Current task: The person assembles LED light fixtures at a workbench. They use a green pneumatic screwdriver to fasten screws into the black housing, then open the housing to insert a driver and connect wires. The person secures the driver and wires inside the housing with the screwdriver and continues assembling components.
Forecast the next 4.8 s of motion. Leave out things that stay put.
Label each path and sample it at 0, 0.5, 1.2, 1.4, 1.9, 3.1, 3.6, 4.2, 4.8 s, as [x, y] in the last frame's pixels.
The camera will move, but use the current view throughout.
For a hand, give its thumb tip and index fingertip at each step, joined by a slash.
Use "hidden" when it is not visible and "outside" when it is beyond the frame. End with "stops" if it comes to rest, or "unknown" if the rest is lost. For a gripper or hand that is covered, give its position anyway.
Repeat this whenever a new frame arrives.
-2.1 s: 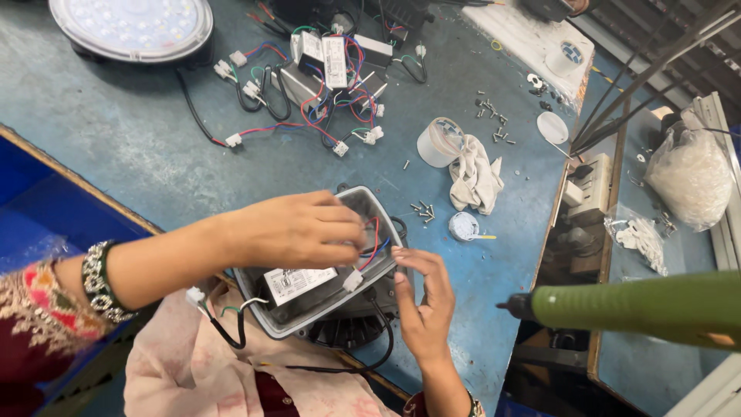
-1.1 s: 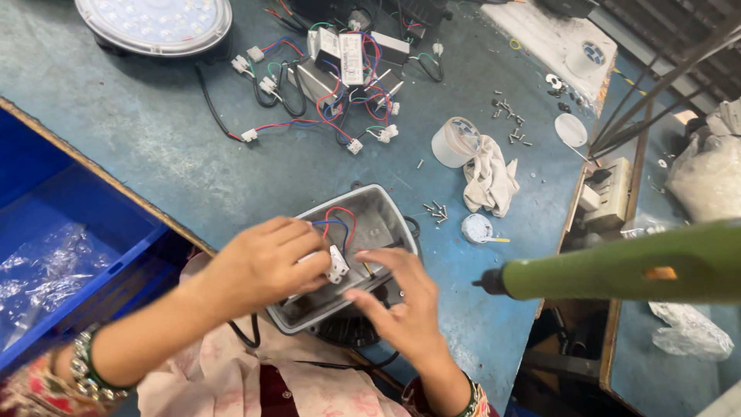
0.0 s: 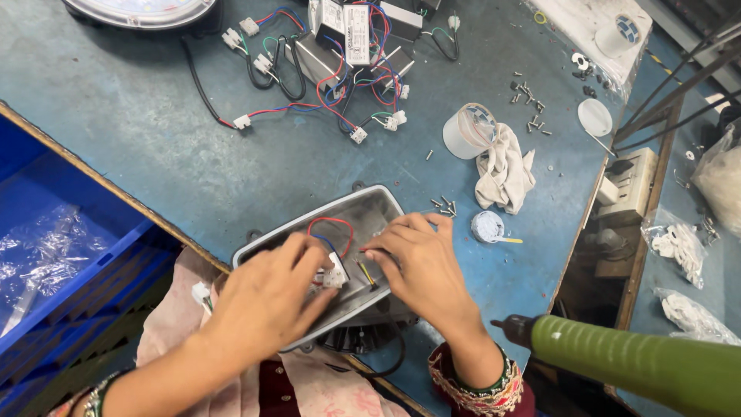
LED driver with white label: [322, 273] [324, 256] hidden hidden hidden hidden hidden hidden hidden
white wire terminal connector: [335, 276] [339, 253] [350, 246] [355, 244] hidden [342, 266] [345, 266] stops
left hand: [333, 290]/[320, 262] [334, 274]/[327, 244] [353, 277]/[349, 249] [359, 257]/[361, 231] [362, 250]/[360, 239] [342, 284]/[340, 257] [346, 283]/[344, 256] [347, 285]/[346, 259] [350, 289]/[351, 258]
right hand: [369, 255]/[368, 248] [375, 256]/[376, 248] [374, 254]/[375, 245] [376, 253]/[378, 246] [376, 262]/[376, 257] [365, 275]/[371, 265] [364, 277]/[372, 260] stops

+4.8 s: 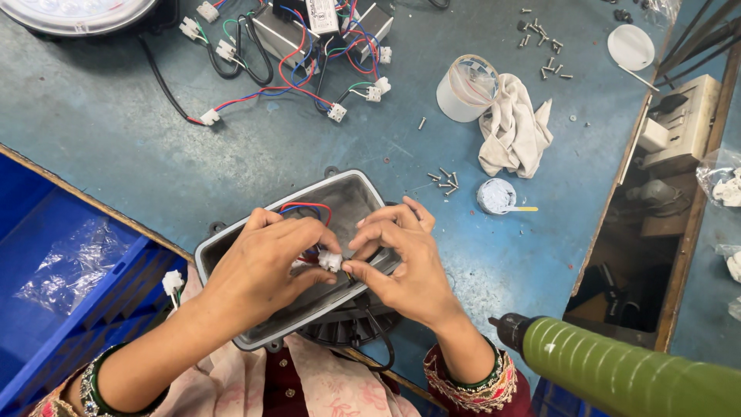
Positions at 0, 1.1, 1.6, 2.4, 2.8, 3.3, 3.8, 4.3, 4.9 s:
green electric screwdriver: [625, 373] [625, 373] [654, 306] [619, 367] [617, 360] [609, 353] [595, 348] [590, 350] [661, 298]
white wire terminal connector: [330, 261] [332, 259] [336, 257] [352, 257] [354, 256] [357, 255] [354, 253] [353, 249] [343, 251]
black cable with red and yellow leads: [350, 265] [364, 257] stops
left hand: [334, 283]/[330, 250] [338, 279]/[344, 260] [341, 280]/[353, 255] [347, 276]/[368, 245] [348, 277]/[371, 244] [352, 277]/[372, 244] [350, 276]/[372, 244] [350, 270]/[373, 238] [342, 271]/[359, 245]
right hand: [344, 268]/[351, 247] [347, 271]/[359, 219] outside/[712, 314] outside/[590, 342] outside/[573, 333] outside/[558, 318] outside/[543, 310] outside/[540, 309] outside/[711, 265]

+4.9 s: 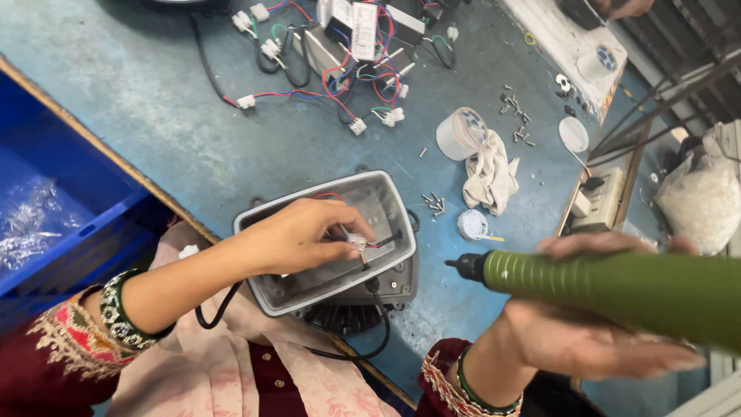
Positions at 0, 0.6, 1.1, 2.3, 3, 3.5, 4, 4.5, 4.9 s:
green electric screwdriver: [614, 287] [619, 312] stops
grey fixture housing: [326, 241] [319, 240] [314, 238] [314, 238] [311, 236] stops
white wire terminal connector: [357, 242] [342, 243] [339, 241] [340, 245] [340, 248] [341, 248] [336, 244] [339, 243] [335, 234]
black cable with red and yellow leads: [381, 242] [358, 252] [357, 250] [354, 254] [355, 256] [355, 256] [352, 253] [355, 252] [356, 247]
left hand: [353, 259]/[371, 240] [334, 253]/[345, 238] [326, 246]/[328, 233] [331, 252]/[348, 241] [329, 252]/[347, 244] [331, 253]/[349, 245] [327, 247]/[343, 236] [331, 247]/[346, 235] [328, 239]/[342, 226]
right hand: [677, 383]/[644, 267] [368, 252]/[367, 246] [364, 251]/[368, 247] [355, 255]/[363, 251] [356, 263]/[361, 258] [357, 265]/[364, 260] [356, 260]/[363, 254] [361, 259]/[364, 255] [356, 249]/[361, 241]

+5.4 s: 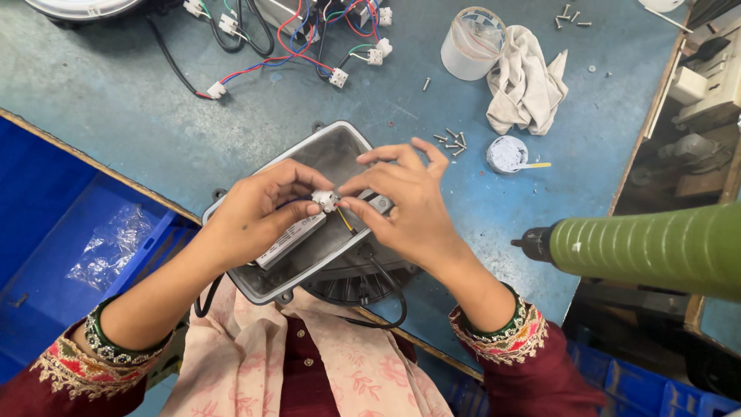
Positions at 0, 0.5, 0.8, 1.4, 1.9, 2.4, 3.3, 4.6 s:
green electric screwdriver: [643, 249] [643, 249] [643, 249] [643, 249] [643, 249] [643, 249] [653, 256] [502, 208]
white wire terminal connector: [325, 200] [328, 201] [327, 202] [331, 207] [336, 212] [337, 216] [350, 219] [362, 214]
black cable with red and yellow leads: [345, 210] [347, 209] [345, 208] [348, 214] [353, 216] [361, 213] stops
left hand: [316, 208]/[327, 189] [320, 210]/[329, 189] [319, 210]/[330, 189] [322, 218]/[334, 196] [320, 219]/[342, 202] [323, 225]/[346, 207] [344, 237]/[357, 210] [360, 229]/[362, 205]
right hand: [342, 206]/[347, 195] [348, 213]/[349, 198] [346, 207]/[347, 196] [349, 212]/[360, 197] [349, 215]/[361, 189] [370, 215]/[380, 191] outside/[661, 222] [638, 299]/[518, 153]

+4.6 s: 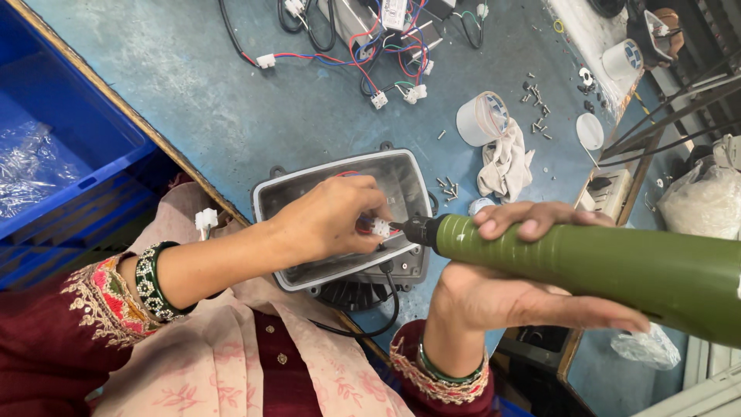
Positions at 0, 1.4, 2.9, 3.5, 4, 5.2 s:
green electric screwdriver: [585, 264] [605, 265] [573, 278] [558, 222] [565, 233] [588, 255]
grey fixture housing: [343, 218] [343, 218] [343, 218] [349, 217] [355, 209] [374, 217]
LED driver with white label: hidden [314, 247] [314, 247] [338, 225] [363, 226] [365, 230]
white wire terminal connector: [381, 228] [376, 221] [354, 219] [363, 224] [388, 231] [393, 228]
left hand: [376, 241]/[382, 220] [370, 237]/[381, 211] [352, 237]/[360, 214] [327, 261]/[350, 186] [344, 250]/[369, 200] [319, 234]/[318, 223]
right hand: [643, 341]/[566, 226] [693, 366]/[602, 243] [662, 365]/[580, 266] [634, 291]/[525, 201] [627, 308]/[533, 214] [660, 330]/[568, 231]

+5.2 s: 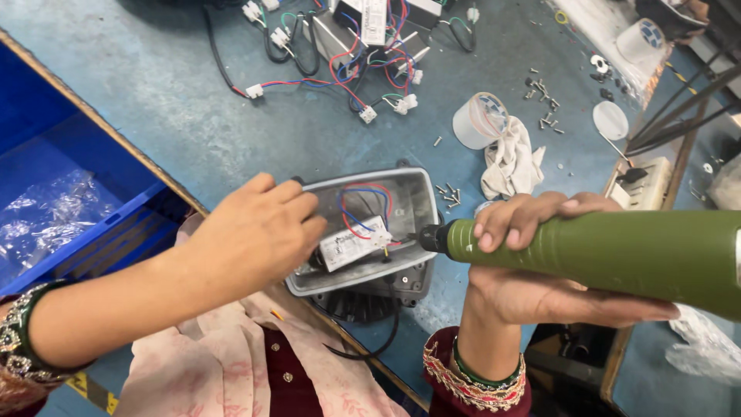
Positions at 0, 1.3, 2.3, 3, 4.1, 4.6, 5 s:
green electric screwdriver: [591, 253] [570, 270] [597, 294] [577, 308] [711, 267] [676, 289] [676, 289]
white wire terminal connector: [381, 239] [382, 248] [384, 241] [387, 246] [375, 213] stops
black cable with red and yellow leads: [399, 242] [399, 242] [399, 242] [399, 242] [399, 242] [399, 242] [383, 229]
left hand: [306, 250]/[304, 239] [378, 258]/[372, 242] [372, 245]/[370, 236] [370, 249]/[373, 240] [367, 219]/[378, 204] [359, 220]/[375, 207] [358, 223]/[375, 207]
right hand: [680, 334]/[555, 227] [632, 348]/[514, 236] [631, 369]/[522, 251] [603, 387]/[511, 261] [620, 259]/outside [546, 295]/[597, 330] [384, 231]/[391, 224]

